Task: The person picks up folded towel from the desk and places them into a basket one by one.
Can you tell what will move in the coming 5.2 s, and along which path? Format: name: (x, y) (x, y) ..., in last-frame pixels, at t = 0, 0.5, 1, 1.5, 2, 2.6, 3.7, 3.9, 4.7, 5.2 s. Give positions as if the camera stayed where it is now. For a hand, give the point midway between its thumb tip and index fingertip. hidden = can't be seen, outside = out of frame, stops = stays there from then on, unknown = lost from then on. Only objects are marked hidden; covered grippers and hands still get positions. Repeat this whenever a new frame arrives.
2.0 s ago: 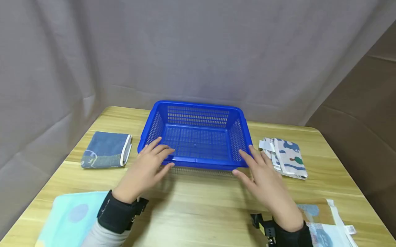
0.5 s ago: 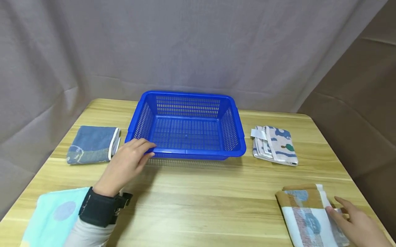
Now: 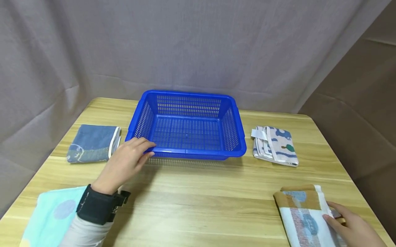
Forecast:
brown and white checked towel: (308, 219) (292, 220) (275, 219) (255, 217) (236, 214) (218, 212) (197, 213) (193, 214) (187, 216) (188, 217)
right hand: (328, 209) (313, 209) (298, 211) (280, 208) (262, 203) (244, 198) (223, 197) (219, 198) (214, 195) (216, 199)

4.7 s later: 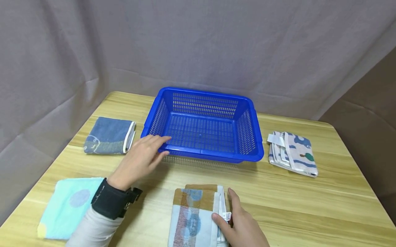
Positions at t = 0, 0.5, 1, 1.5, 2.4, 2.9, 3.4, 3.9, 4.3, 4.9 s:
left hand: (177, 145) (176, 151) (175, 183) (180, 202) (185, 209) (188, 205) (196, 205) (197, 202) (196, 208) (194, 206)
right hand: (227, 199) (229, 203) (228, 208) (227, 208) (224, 215) (225, 215) (225, 207) (225, 205) (224, 210) (229, 204)

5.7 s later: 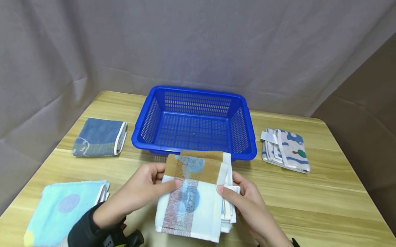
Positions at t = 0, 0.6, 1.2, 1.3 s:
brown and white checked towel: (196, 196) (199, 172) (199, 152) (199, 149)
left hand: (188, 181) (189, 162) (192, 142) (193, 139)
right hand: (224, 180) (226, 161) (225, 145) (224, 143)

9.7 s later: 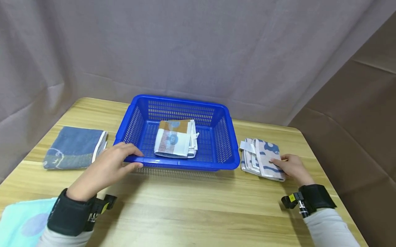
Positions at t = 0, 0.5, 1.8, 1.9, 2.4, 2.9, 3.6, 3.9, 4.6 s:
white towel with blue and green tree pattern: (262, 160) (253, 167) (240, 212) (235, 213) (210, 217) (181, 218) (176, 220) stops
left hand: (150, 160) (150, 160) (150, 160) (150, 160) (151, 159) (151, 159) (152, 159) (157, 169) (157, 203)
right hand: (281, 160) (272, 169) (260, 205) (256, 203) (231, 203) (206, 200) (202, 199) (210, 205) (208, 207)

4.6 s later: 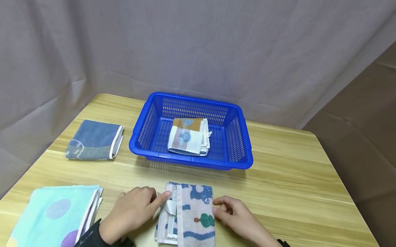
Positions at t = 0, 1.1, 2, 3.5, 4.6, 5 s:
white towel with blue and green tree pattern: (187, 215) (188, 213) (189, 213) (192, 221) (199, 193) (200, 165)
left hand: (169, 198) (185, 208) (189, 202) (189, 211) (191, 183) (192, 158)
right hand: (219, 205) (214, 203) (209, 204) (210, 216) (220, 186) (221, 159)

